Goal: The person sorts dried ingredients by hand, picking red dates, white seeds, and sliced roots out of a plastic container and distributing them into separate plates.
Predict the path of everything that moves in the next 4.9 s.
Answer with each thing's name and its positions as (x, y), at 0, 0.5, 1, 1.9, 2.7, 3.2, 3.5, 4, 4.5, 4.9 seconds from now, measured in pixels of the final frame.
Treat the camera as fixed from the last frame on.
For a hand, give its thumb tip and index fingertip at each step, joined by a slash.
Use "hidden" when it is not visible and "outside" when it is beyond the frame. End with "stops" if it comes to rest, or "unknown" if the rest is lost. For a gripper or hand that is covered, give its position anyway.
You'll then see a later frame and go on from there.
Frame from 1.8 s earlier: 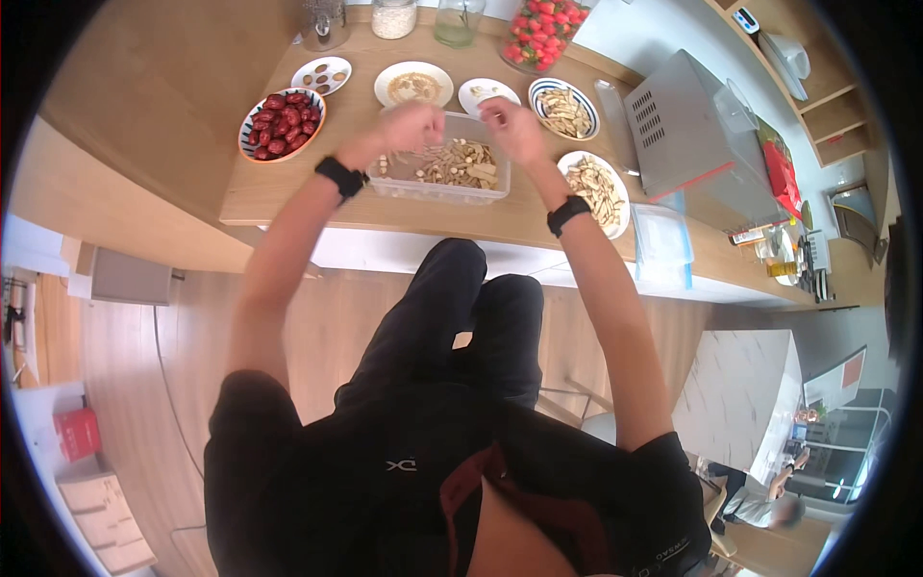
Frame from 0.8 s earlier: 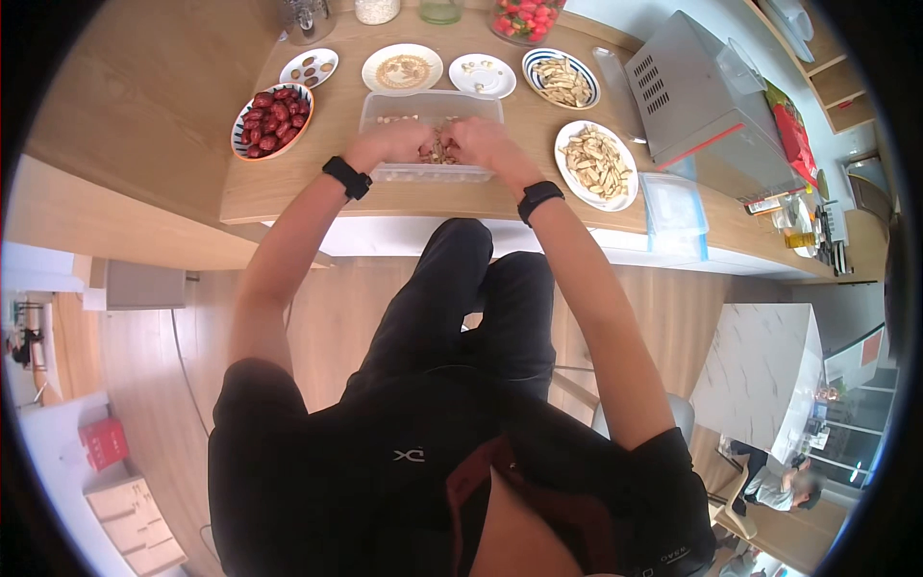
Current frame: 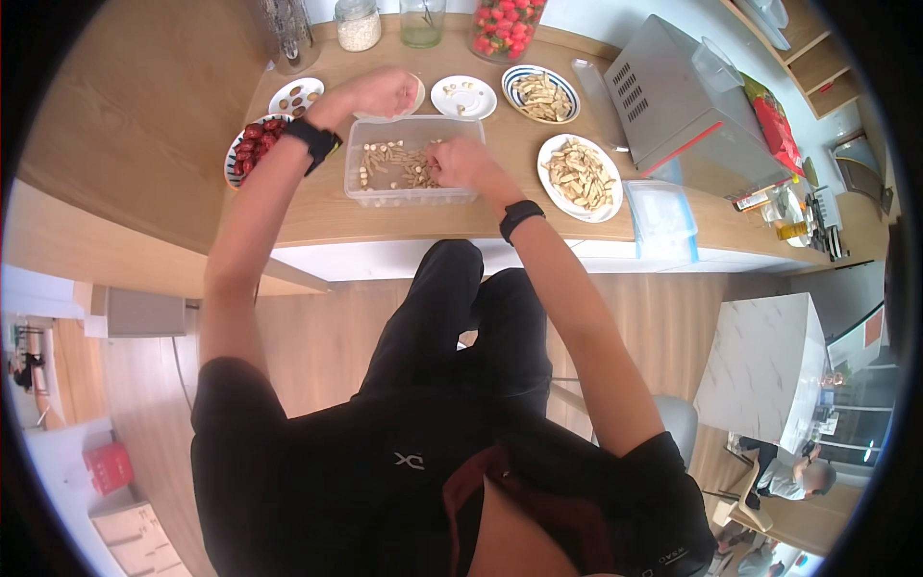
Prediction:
left hand: (414, 103)/(412, 103) (449, 91)/(443, 90) (408, 190)/(410, 179) (409, 178)/(416, 170) (415, 184)/(418, 163) stops
right hand: (439, 167)/(436, 161) (437, 167)/(436, 163) (479, 85)/(480, 81) (450, 164)/(424, 163) (433, 156)/(421, 140) (440, 143)/(429, 127) (452, 179)/(446, 175) (491, 90)/(497, 81) (431, 173)/(427, 165) (466, 117)/(467, 111)

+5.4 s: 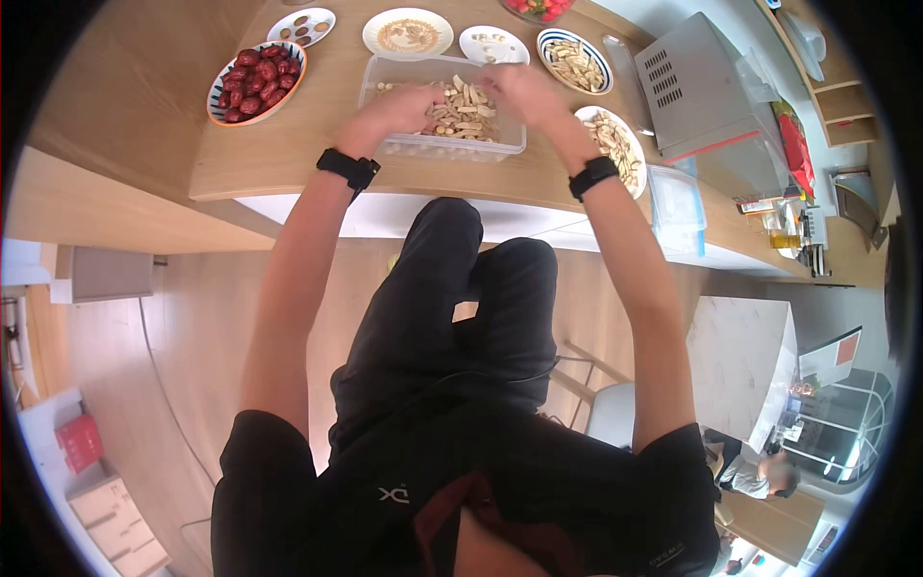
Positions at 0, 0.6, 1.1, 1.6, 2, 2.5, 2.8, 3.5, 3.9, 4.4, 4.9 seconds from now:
pale dried root slice: hidden hidden (455, 79) (457, 82) (539, 30) hidden hidden hidden hidden hidden hidden
thin dried root slice: hidden hidden (473, 78) (472, 77) (569, 32) hidden hidden hidden hidden hidden hidden
left hand: (434, 121)/(443, 103) (449, 93)/(454, 88) (462, 92)/(461, 91) (452, 83)/(456, 85) (528, 28)/(532, 28) (497, 81)/(505, 77) (452, 112)/(461, 105) (450, 90)/(456, 86) (448, 114)/(453, 106) (455, 100)/(454, 95) (463, 94)/(462, 91)
right hand: (486, 89)/(480, 73) (469, 92)/(461, 85) (472, 84)/(463, 79) (471, 83)/(470, 73) (539, 43)/(548, 29) (570, 53)/(565, 46) (484, 116)/(477, 112) (481, 93)/(474, 84) (477, 104)/(470, 98) (493, 80)/(486, 74) (524, 67)/(521, 55)

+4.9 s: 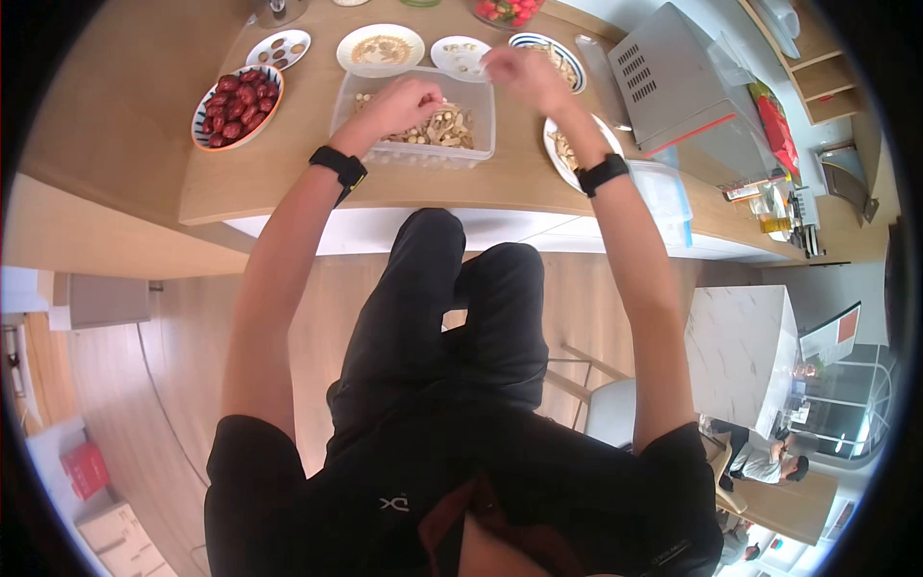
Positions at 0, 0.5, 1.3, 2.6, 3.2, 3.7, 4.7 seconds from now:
long dried root slice: hidden (442, 97) (541, 85) hidden hidden hidden hidden
left hand: (435, 106)/(434, 102) (426, 102)/(427, 97) (526, 87)/(526, 87) (423, 123)/(426, 118) (438, 141)/(435, 139) (439, 101)/(435, 103) (409, 107)/(415, 102)
right hand: (492, 74)/(488, 62) (448, 112)/(447, 113) (584, 54)/(580, 53) (447, 104)/(443, 98) (444, 86)/(444, 89) (528, 45)/(531, 38) (476, 101)/(472, 97)

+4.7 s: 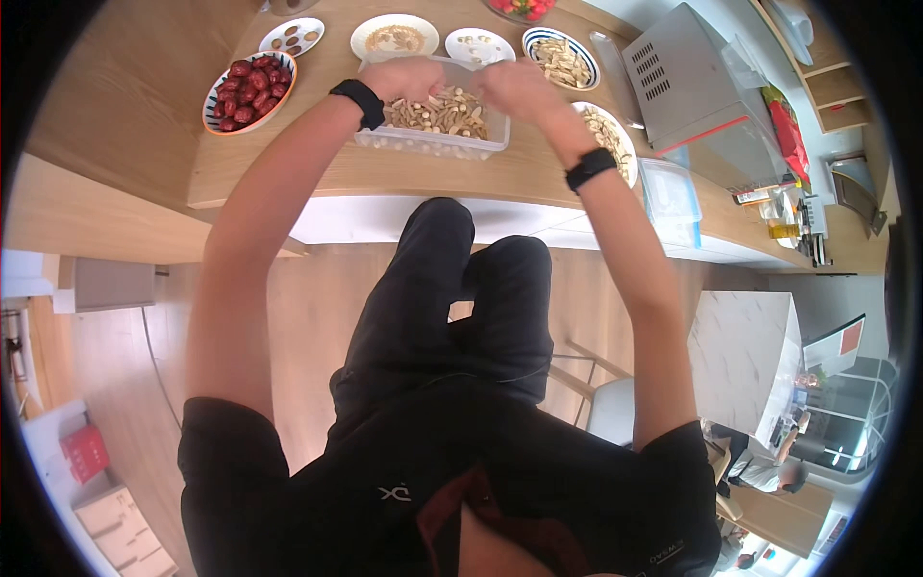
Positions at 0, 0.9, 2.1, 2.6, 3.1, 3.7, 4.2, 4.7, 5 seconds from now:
short dried root slice: hidden hidden hidden hidden (463, 91) (621, 128) hidden hidden hidden
left hand: (422, 97)/(428, 91) (427, 91)/(425, 86) (398, 87)/(403, 86) (391, 104)/(401, 97) (407, 93)/(408, 91) (591, 108)/(594, 107) (422, 135)/(420, 135) (436, 128)/(436, 117) (450, 133)/(447, 125)
right hand: (490, 92)/(486, 88) (477, 116)/(471, 111) (497, 82)/(489, 73) (477, 119)/(472, 114) (476, 103)/(476, 98) (626, 132)/(624, 124) (505, 102)/(497, 94) (472, 103)/(465, 92) (476, 96)/(473, 85)

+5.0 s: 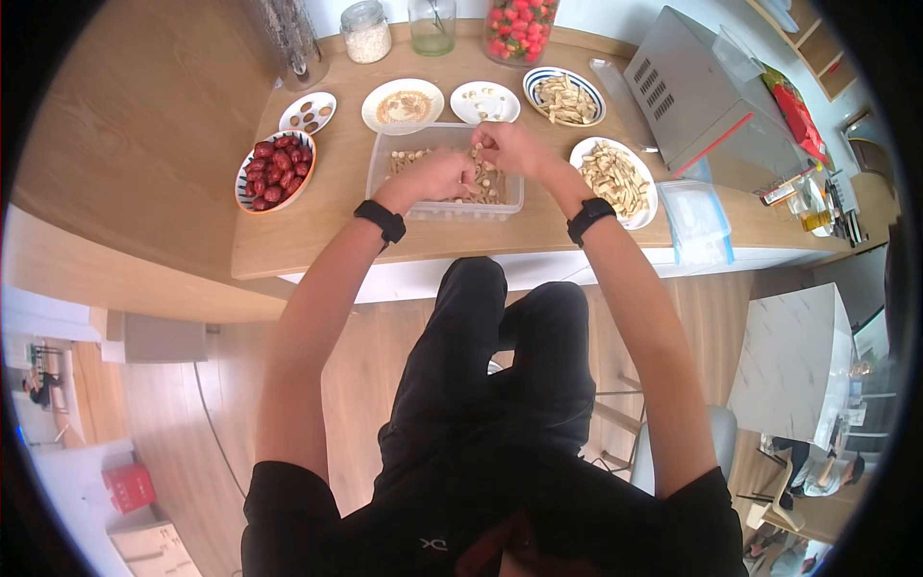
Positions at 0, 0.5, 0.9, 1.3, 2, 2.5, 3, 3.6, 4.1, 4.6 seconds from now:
small dried root slice: (475, 151) (516, 136) (603, 147) hidden hidden hidden hidden hidden hidden hidden
left hand: (466, 195)/(462, 186) (505, 146)/(507, 150) (476, 202)/(484, 193) (448, 186)/(454, 179) (435, 174)/(436, 164) (434, 180)/(439, 171) (435, 174)/(436, 168) (447, 176)/(444, 171) (448, 174)/(447, 173) (479, 86)/(475, 85)
right hand: (483, 155)/(479, 144) (516, 147)/(512, 135) (605, 155)/(604, 140) (496, 177)/(487, 169) (492, 162)/(474, 153) (493, 164)/(479, 152) (488, 176)/(487, 167) (490, 86)/(491, 85) (482, 120)/(485, 126) (475, 124)/(484, 137)

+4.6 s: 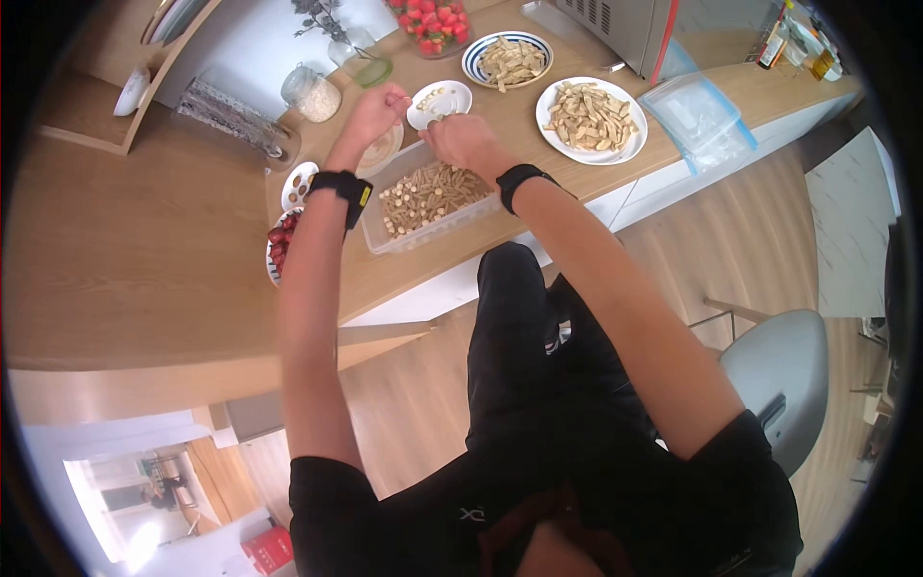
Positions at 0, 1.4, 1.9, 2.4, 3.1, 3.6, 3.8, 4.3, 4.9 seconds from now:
small white seed piece: hidden hidden hidden hidden (400, 174) (354, 149) (362, 143) (384, 128) (412, 110)
left hand: (409, 101)/(408, 101) (381, 166)/(380, 176) (384, 170)/(382, 183) (412, 210)/(413, 196) (405, 184)/(402, 178) (356, 150)/(353, 146) (352, 164)/(354, 158) (362, 159)/(361, 154) (420, 116)/(422, 113)
right hand: (423, 136)/(442, 141) (413, 153)/(442, 140) (415, 157)/(443, 140) (448, 172)/(434, 167) (451, 173)/(457, 165) (448, 171)/(454, 163) (448, 170)/(453, 162) (442, 99)/(445, 92) (451, 149)/(448, 145)

